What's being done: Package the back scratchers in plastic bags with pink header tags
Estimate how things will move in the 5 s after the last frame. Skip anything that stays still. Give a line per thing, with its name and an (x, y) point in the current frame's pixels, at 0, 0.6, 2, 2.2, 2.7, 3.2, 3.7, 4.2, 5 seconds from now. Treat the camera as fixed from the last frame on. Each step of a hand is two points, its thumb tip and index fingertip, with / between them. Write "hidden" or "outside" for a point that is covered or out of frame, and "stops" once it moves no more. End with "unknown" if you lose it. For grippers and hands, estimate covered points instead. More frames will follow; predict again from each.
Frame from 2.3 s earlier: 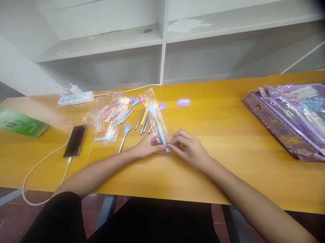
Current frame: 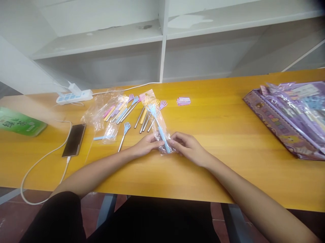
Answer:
blue back scratcher in clear bag: (160, 128) (161, 128) (172, 163) (173, 163) (174, 168) (174, 171) (174, 171) (176, 173) (174, 183)
left hand: (166, 143)/(167, 141) (169, 151)/(166, 145) (157, 136)/(159, 134) (155, 134)/(161, 133) (157, 135)/(158, 129) (160, 138)/(163, 131) (160, 135)/(161, 132) (161, 135)/(159, 136) (165, 139)/(162, 140)
right hand: (170, 140)/(173, 146) (167, 145)/(172, 150) (170, 142)/(169, 143) (170, 143)/(171, 145) (169, 146)/(170, 149) (168, 150)/(170, 152) (168, 150)/(170, 153) (167, 152)/(168, 153) (166, 147)/(166, 145)

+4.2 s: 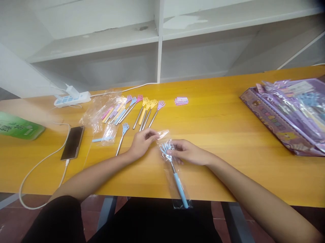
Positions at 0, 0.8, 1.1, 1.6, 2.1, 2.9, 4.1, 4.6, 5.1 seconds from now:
blue back scratcher in clear bag: (175, 173) (174, 183) (174, 183) (173, 184) (172, 184) (170, 185) (166, 175) stops
pink header tag: (182, 101) (182, 101) (182, 101) (182, 101) (182, 101) (182, 101) (184, 99) (176, 115) (169, 126)
left hand: (160, 136)/(158, 136) (163, 140)/(161, 140) (163, 139)/(161, 140) (163, 140)/(161, 140) (164, 142)/(162, 140) (166, 147)/(169, 143) (159, 138)/(164, 130) (156, 134)/(162, 131) (154, 133)/(163, 129)
right hand: (166, 152)/(167, 153) (165, 147)/(165, 145) (166, 146)/(164, 146) (167, 143)/(166, 147) (165, 143)/(168, 149) (172, 133)/(172, 137) (183, 100)/(187, 99) (178, 115)/(183, 116) (172, 126)/(175, 125)

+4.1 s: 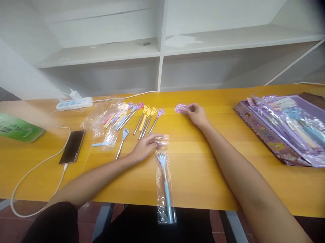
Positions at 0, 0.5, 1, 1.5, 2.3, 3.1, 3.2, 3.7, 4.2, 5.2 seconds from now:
pink header tag: (183, 108) (176, 123) (169, 133) (166, 137) (164, 140) (164, 142) (164, 142) (164, 146) stops
left hand: (159, 145)/(164, 137) (157, 140)/(163, 137) (155, 140)/(164, 136) (154, 139)/(163, 135) (152, 138)/(164, 136) (153, 139)/(165, 135) (153, 139)/(165, 135) (152, 139)/(165, 135) (152, 138)/(164, 134) (162, 144)/(162, 140)
right hand: (182, 109)/(186, 109) (178, 123)/(182, 124) (172, 133)/(175, 133) (170, 137)/(173, 137) (168, 139)/(168, 137) (168, 142)/(164, 139) (169, 142)/(164, 140) (169, 145)/(163, 142) (168, 146)/(162, 141) (166, 143)/(165, 143)

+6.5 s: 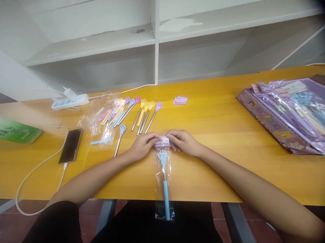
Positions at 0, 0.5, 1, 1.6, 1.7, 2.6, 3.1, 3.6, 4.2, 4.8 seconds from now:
blue back scratcher in clear bag: (165, 181) (174, 182) (176, 182) (176, 183) (178, 182) (176, 183) (174, 157) (320, 96) (316, 105) (316, 105)
pink header tag: (162, 142) (165, 142) (166, 143) (165, 144) (165, 143) (164, 144) (151, 128) (305, 63) (299, 84) (299, 84)
left hand: (158, 139)/(161, 141) (160, 142)/(164, 143) (161, 144)/(163, 146) (161, 147)/(160, 150) (160, 147)/(157, 153) (162, 144)/(151, 143) (148, 129)/(138, 131) (151, 135)/(152, 136) (155, 144)/(157, 148) (156, 149)/(159, 152)
right hand: (166, 135)/(170, 144) (167, 134)/(171, 142) (167, 135)/(171, 143) (166, 137)/(171, 144) (168, 134)/(172, 142) (164, 148)/(166, 147) (167, 164)/(166, 154) (320, 104)/(322, 99) (232, 99)/(223, 99) (171, 118)/(167, 116)

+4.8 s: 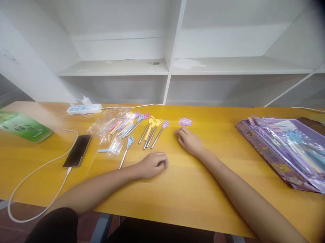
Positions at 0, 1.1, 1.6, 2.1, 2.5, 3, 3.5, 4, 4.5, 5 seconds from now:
purple back scratcher with metal shaft: (160, 134) (172, 138) (172, 139) (172, 139) (172, 138) (172, 139) (173, 139) (187, 139) (186, 141) (190, 146)
purple handle grip: hidden hidden hidden (123, 122) (123, 121) (123, 123) (124, 131) (166, 161) (160, 149) (161, 147)
left hand: (162, 164)/(165, 169) (121, 128)/(121, 115) (122, 124)/(120, 122) (120, 125)/(121, 124) (124, 126)/(121, 127) (124, 130)/(118, 128) (118, 123)/(113, 131) (159, 159)/(156, 159) (157, 151)/(155, 153) (160, 149)/(160, 150)
right hand: (178, 136)/(174, 134) (169, 144)/(161, 143) (168, 144)/(162, 142) (168, 144)/(162, 143) (168, 144)/(162, 143) (168, 144)/(163, 143) (168, 143)/(165, 140) (190, 143)/(190, 145) (189, 144)/(188, 146) (187, 148)/(190, 149)

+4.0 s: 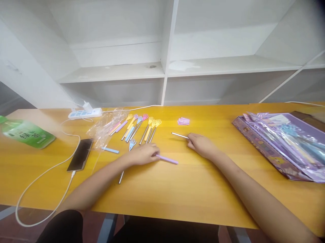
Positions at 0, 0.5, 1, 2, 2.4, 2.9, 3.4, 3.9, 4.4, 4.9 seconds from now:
purple back scratcher with metal shaft: (186, 138) (184, 139) (187, 144) (186, 144) (184, 147) (183, 151) (182, 144) (179, 148) (175, 153) (174, 156)
purple handle grip: (167, 159) (161, 148) (161, 147) (160, 146) (158, 147) (159, 150) (158, 146) (157, 148) (159, 152) (162, 155)
left hand: (161, 158)/(158, 158) (158, 150)/(156, 152) (161, 149)/(161, 150) (160, 148)/(161, 148) (159, 149)/(163, 146) (160, 152)/(163, 149) (158, 148)/(162, 144) (158, 150)/(160, 148) (162, 154)/(164, 152) (164, 156)/(165, 155)
right hand: (189, 141)/(190, 144) (189, 142)/(188, 144) (187, 146)/(190, 147) (186, 145)/(189, 147) (183, 148)/(185, 149) (179, 152)/(181, 153) (194, 142)/(198, 145) (188, 147)/(190, 150) (181, 151)/(183, 154) (179, 153)/(181, 157)

